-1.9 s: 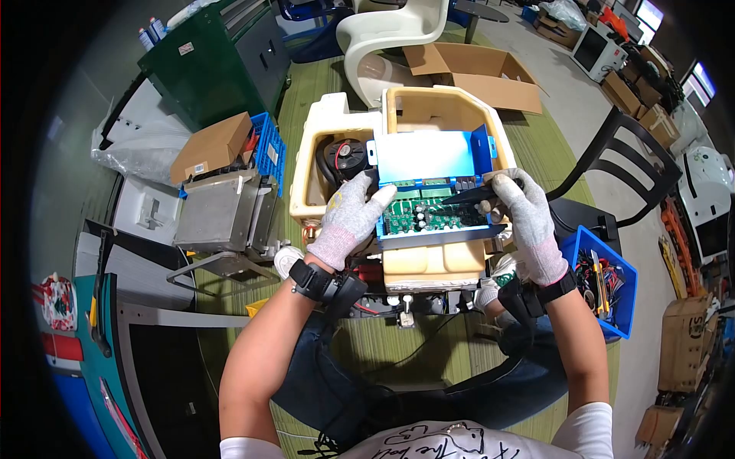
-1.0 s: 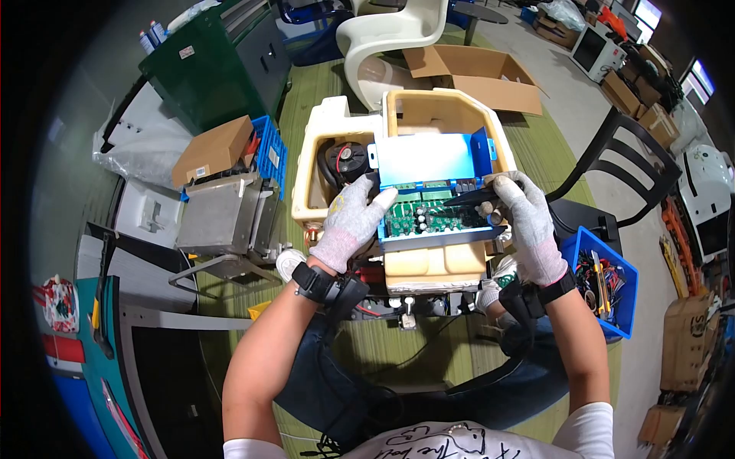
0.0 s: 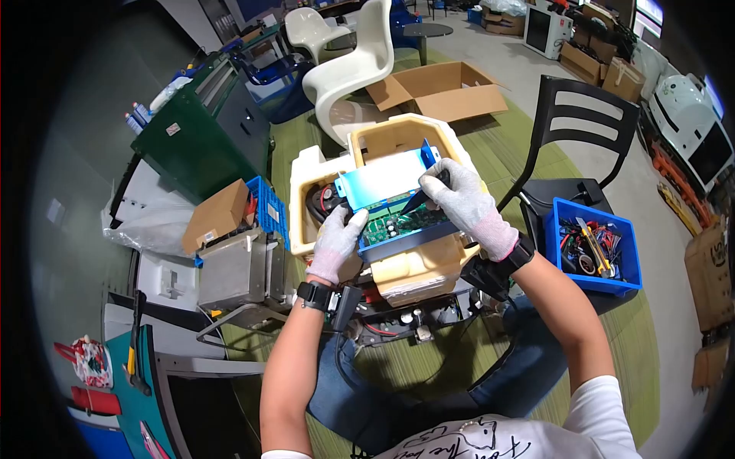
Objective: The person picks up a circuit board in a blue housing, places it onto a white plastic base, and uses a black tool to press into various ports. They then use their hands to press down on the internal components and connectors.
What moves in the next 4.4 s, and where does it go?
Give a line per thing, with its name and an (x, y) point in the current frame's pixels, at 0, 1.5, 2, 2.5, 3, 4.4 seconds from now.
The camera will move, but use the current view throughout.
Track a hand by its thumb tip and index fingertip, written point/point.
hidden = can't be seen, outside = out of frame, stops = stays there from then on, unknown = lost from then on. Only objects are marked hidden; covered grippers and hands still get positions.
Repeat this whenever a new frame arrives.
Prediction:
black tweezers: (418, 197) (413, 207) (381, 198) (382, 184) (390, 186) (477, 189)
left hand: (363, 214)/(357, 210) (359, 271)/(355, 243) (365, 239)/(367, 224) (367, 230)/(368, 218) stops
right hand: (423, 181)/(427, 184) (412, 201)/(419, 204) (362, 177)/(388, 175) (366, 180)/(391, 176) (375, 175)/(396, 170) (498, 174)/(490, 179)

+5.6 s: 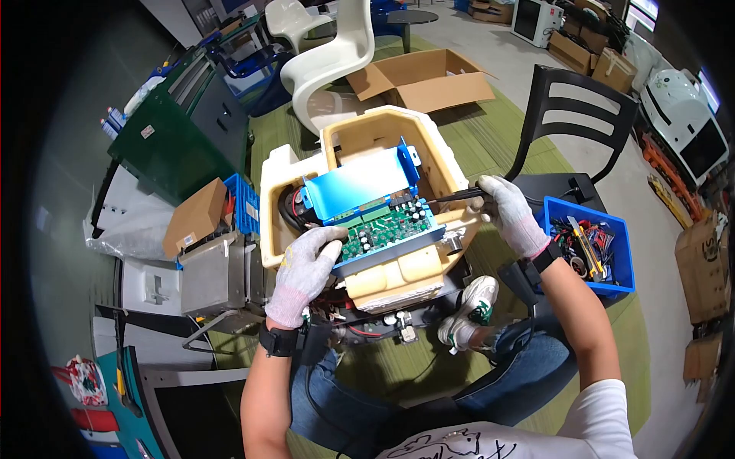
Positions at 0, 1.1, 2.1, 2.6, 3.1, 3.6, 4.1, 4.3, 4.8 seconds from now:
black tweezers: (462, 195) (458, 193) (459, 199) (458, 216) (451, 215) (444, 216) (446, 219) (449, 217) (452, 219)
left hand: (334, 247)/(341, 235) (318, 234)/(320, 232) (359, 275)/(330, 225) (359, 276)/(331, 225) (358, 275)/(332, 224) (354, 275)/(329, 223) stops
right hand: (483, 179)/(475, 186) (482, 180)/(470, 187) (481, 182)/(472, 190) (471, 194)/(467, 201) (467, 194)/(462, 201) (462, 199)/(456, 200) (461, 208)/(460, 207) (463, 202)/(461, 204) (467, 200)/(465, 205)

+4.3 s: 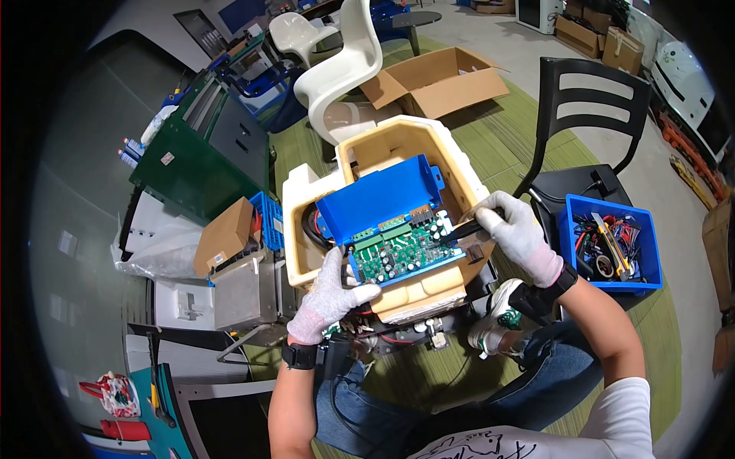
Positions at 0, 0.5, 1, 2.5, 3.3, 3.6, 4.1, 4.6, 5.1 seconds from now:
black tweezers: (465, 229) (470, 230) (470, 230) (451, 239) (454, 237) (435, 237) (428, 242) (428, 239) (421, 236)
right hand: (479, 213)/(477, 215) (482, 210)/(481, 215) (483, 211)/(484, 217) (465, 223)/(463, 226) (470, 219)/(467, 223) (453, 223)/(451, 222) (447, 227)/(445, 227) (449, 225)/(445, 224) (439, 225)/(438, 223)

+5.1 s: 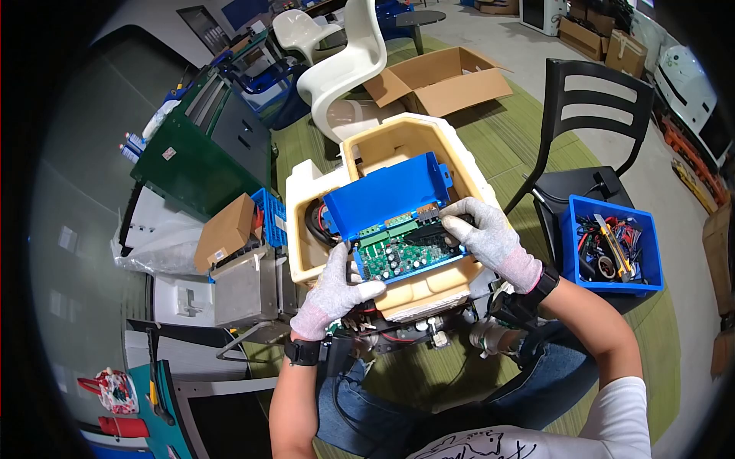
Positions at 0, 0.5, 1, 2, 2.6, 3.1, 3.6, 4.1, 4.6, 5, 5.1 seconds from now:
black tweezers: (427, 233) (428, 234) (433, 231) (483, 205) (483, 205) (485, 204) (484, 205) (481, 210) stops
right hand: (445, 223)/(444, 220) (445, 224)/(445, 221) (452, 218)/(450, 221) (502, 190)/(497, 198) (503, 192)/(498, 200) (506, 189)/(500, 196) (504, 189)/(499, 197) (502, 194)/(496, 202) stops

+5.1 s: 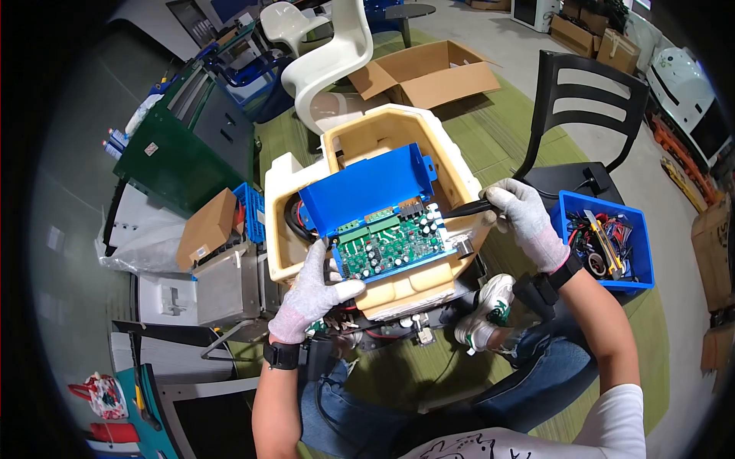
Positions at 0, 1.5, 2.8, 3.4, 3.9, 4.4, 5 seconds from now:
black tweezers: (469, 209) (473, 209) (449, 238) (449, 237) (441, 245) (421, 259) (421, 259)
right hand: (489, 191)/(484, 199) (493, 191)/(486, 197) (467, 238)/(461, 224) (466, 236)/(462, 222) (458, 248)/(454, 229) (436, 261)/(432, 244) (434, 262)/(430, 245)

